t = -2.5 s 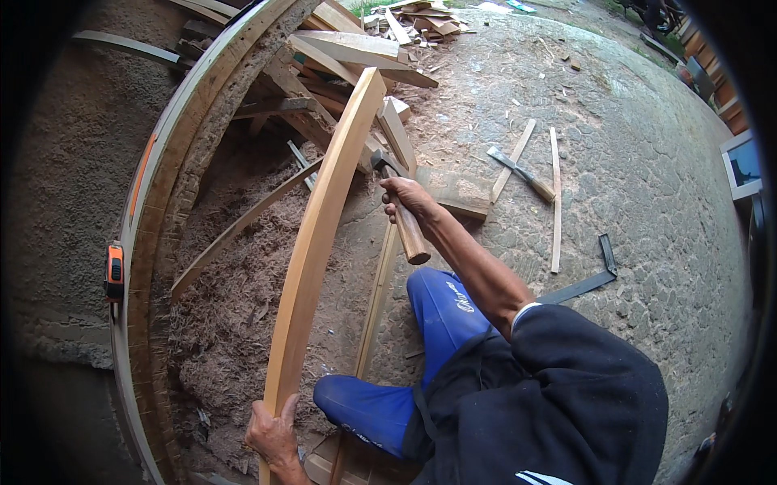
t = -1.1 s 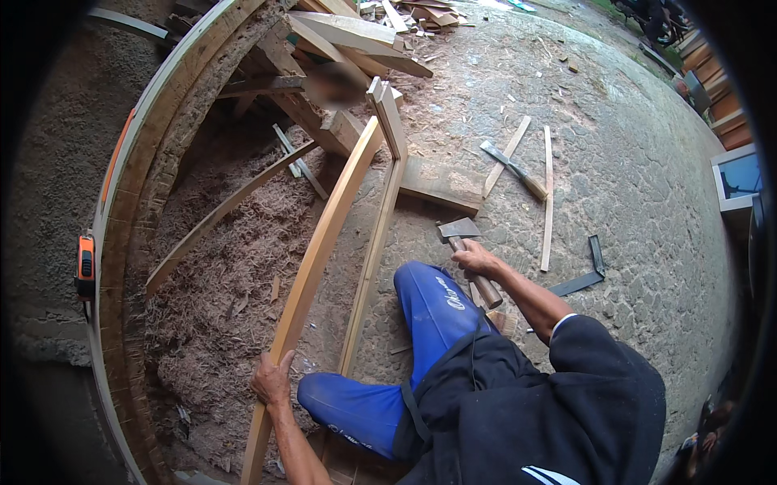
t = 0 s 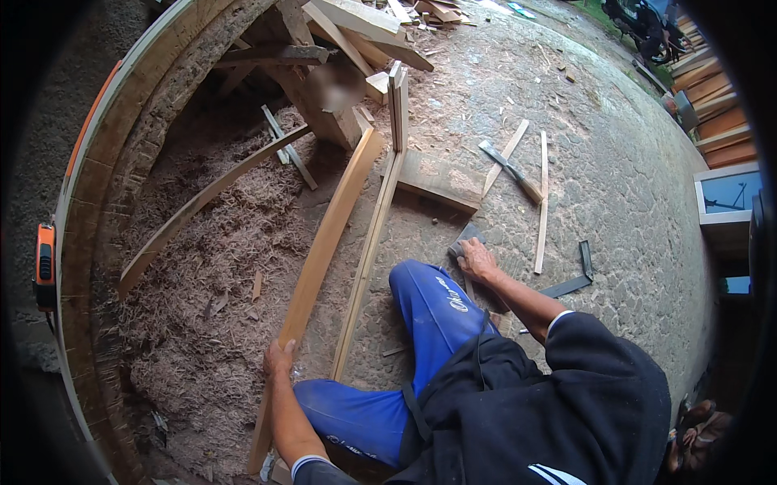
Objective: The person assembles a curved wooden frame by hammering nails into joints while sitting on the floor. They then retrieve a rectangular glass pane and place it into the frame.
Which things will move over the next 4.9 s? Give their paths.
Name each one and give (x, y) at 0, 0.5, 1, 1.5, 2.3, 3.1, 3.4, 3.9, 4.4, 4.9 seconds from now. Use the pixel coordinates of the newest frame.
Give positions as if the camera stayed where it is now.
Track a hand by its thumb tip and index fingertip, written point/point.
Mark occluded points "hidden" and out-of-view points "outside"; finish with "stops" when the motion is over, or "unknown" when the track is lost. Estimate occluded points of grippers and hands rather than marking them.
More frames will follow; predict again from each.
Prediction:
grooved wooden frame assembly: (357, 297) (357, 297) (348, 362) (347, 364) (373, 293) (370, 296) (373, 293) (369, 300) (360, 327) (337, 401)
left hand: (293, 344)/(279, 344) (302, 413)/(289, 411) (328, 428)/(327, 426) (320, 430)/(306, 417) (370, 326)/(355, 326) (370, 323)/(357, 326) (373, 322)/(359, 324) (371, 321)/(357, 322) (371, 327)/(358, 319) outside
right hand: (460, 260)/(460, 243) (368, 301)/(342, 293) (376, 307)/(367, 300) (372, 317)/(366, 308) (370, 216)/(385, 207) (378, 143)/(388, 137) (371, 165)/(384, 158) (373, 223)/(385, 217) (380, 310)/(363, 301) (364, 341)/(356, 337)

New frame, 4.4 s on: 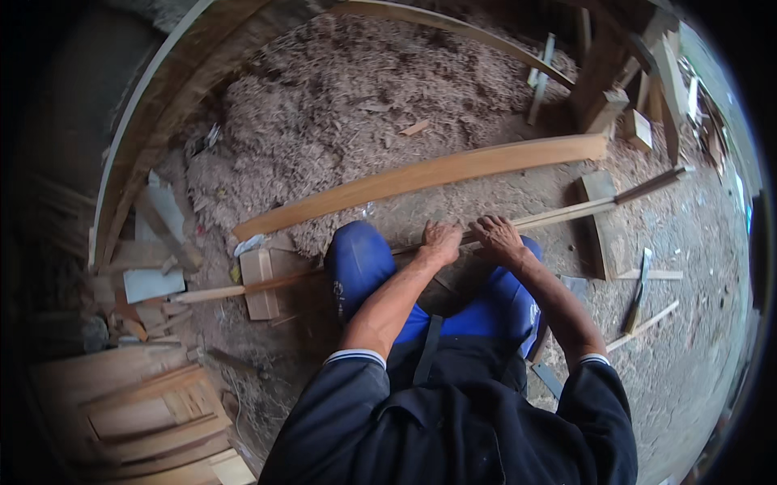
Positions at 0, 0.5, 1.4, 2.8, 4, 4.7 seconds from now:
grooved wooden frame assembly: (449, 241) (398, 257) (386, 258) (430, 248) (460, 238) (451, 237)
left hand: (453, 250)/(452, 234) (212, 265)/(212, 282) (191, 279)/(186, 284) (181, 280)/(161, 293) (353, 270)/(356, 240) (350, 264)/(352, 237)
right hand: (474, 249)/(474, 229) (436, 252)/(435, 243) (442, 253)/(443, 243) (430, 256)/(426, 248) (581, 144)/(585, 113) (555, 239)/(560, 214)

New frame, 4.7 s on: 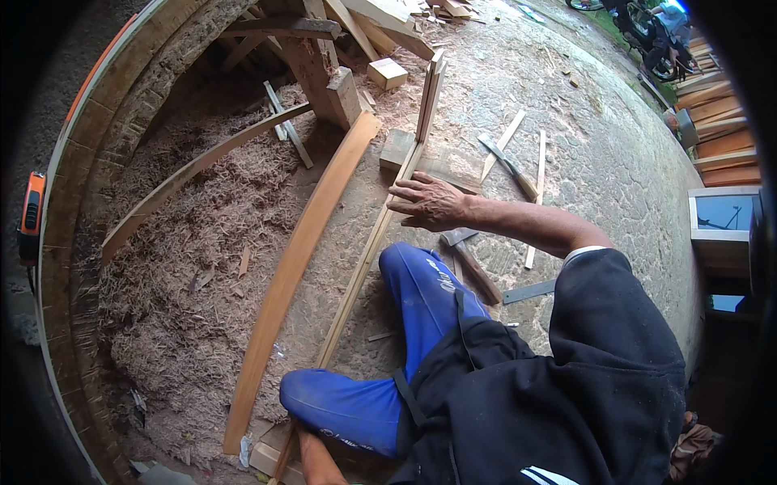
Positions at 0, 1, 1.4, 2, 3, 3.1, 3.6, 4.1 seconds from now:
left hand: (313, 394)/(292, 377) (277, 434)/(253, 425) (346, 435)/(333, 421) (398, 442)/(385, 405) (399, 316)/(392, 308) (496, 314)/(485, 309) (640, 259)/(627, 256) (686, 238)/(678, 239)
right hand: (406, 224)/(389, 205) (474, 289)/(467, 270) (456, 319)/(454, 293) (431, 319)/(430, 315) (552, 482)/outside (551, 464)/(545, 465) (703, 361)/(700, 356) (667, 393)/(663, 394)

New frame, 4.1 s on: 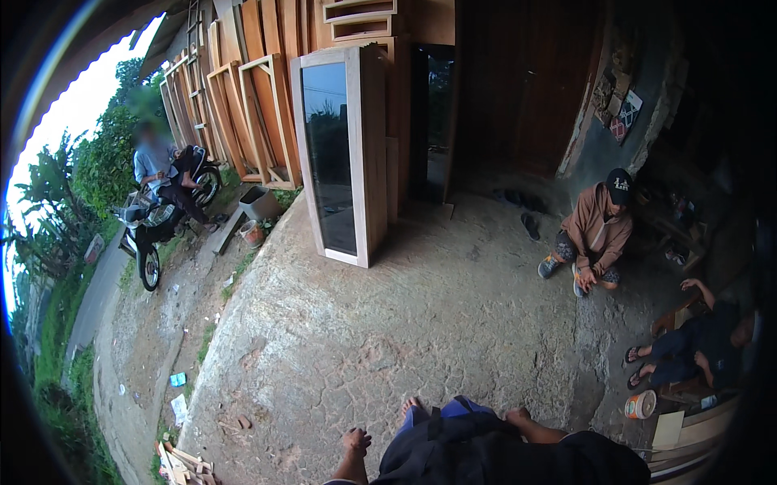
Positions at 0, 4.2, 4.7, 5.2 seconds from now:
left hand: (363, 428)/(366, 424) (324, 93)/(312, 89) (326, 83)/(313, 77) (335, 98)/(322, 90)
right hand: (503, 420)/(504, 420) (440, 218)/(445, 222) (443, 227)/(447, 233) (441, 224)/(445, 230)

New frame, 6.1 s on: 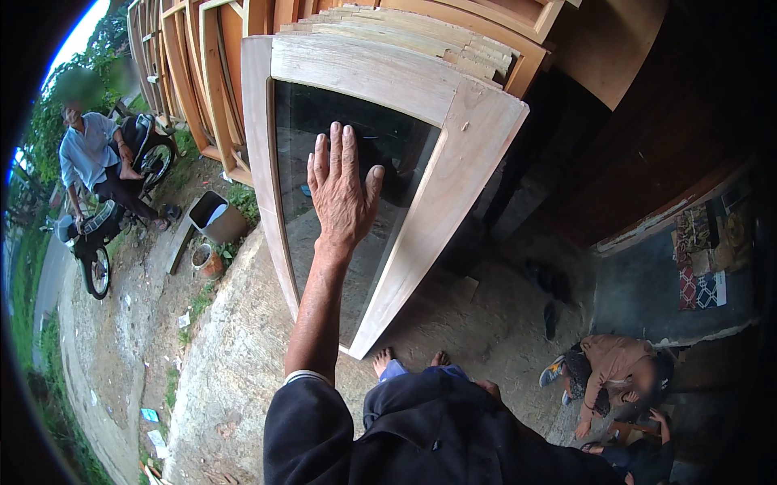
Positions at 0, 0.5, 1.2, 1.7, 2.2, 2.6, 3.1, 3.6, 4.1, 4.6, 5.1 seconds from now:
dark rectangular glass pane: hidden hidden hidden hidden (512, 163) (512, 163) (512, 163) (512, 163) (510, 149) (498, 152) (503, 155)
left hand: (381, 167)/(347, 130) (363, 186)/(341, 153) (295, 170)/(295, 149) (326, 170)/(337, 145) (427, 243)/(456, 227) (472, 348)/(462, 325) (476, 339)/(465, 324) (483, 260)/(476, 251) (506, 111)/(496, 111) (506, 107)/(488, 94) (506, 109)/(487, 94)
right hand: (470, 390)/(473, 387) (470, 380)/(472, 377) (473, 382)/(474, 380) (477, 379)/(479, 378) (481, 373)/(481, 371) (506, 351)/(503, 349) (549, 215)/(546, 211) (594, 125)/(598, 121) (585, 125)/(588, 126) stops

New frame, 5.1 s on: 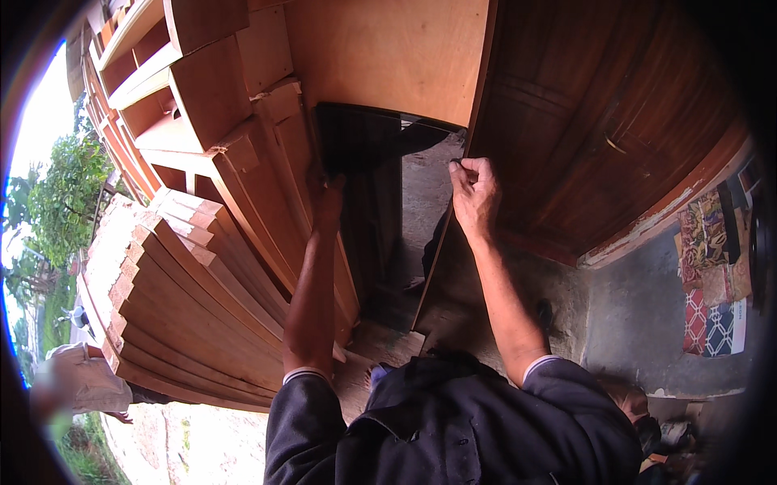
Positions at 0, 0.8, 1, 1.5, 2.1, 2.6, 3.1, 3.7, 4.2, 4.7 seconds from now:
dark rectangular glass pane: (391, 212) (415, 217) (423, 218) (445, 231) (440, 252) (443, 265) (451, 259) (463, 259) (466, 251) (457, 228)
left hand: (338, 176)/(318, 162) (324, 185)/(324, 183) (330, 190)/(333, 190) (390, 216)/(398, 225) (373, 243)/(381, 249) (366, 256)/(374, 261) (377, 258)/(383, 255) (390, 262)/(394, 256) (390, 265)/(396, 263) (377, 283)/(382, 280)
right hand: (452, 165)/(463, 164) (473, 183)/(468, 184) (500, 201)/(492, 194) (558, 224)/(552, 207) (547, 224)/(524, 231) (547, 230)/(521, 237) (553, 232)/(528, 237) (535, 257)/(528, 229) (470, 294)/(470, 289) (476, 284)/(476, 280)

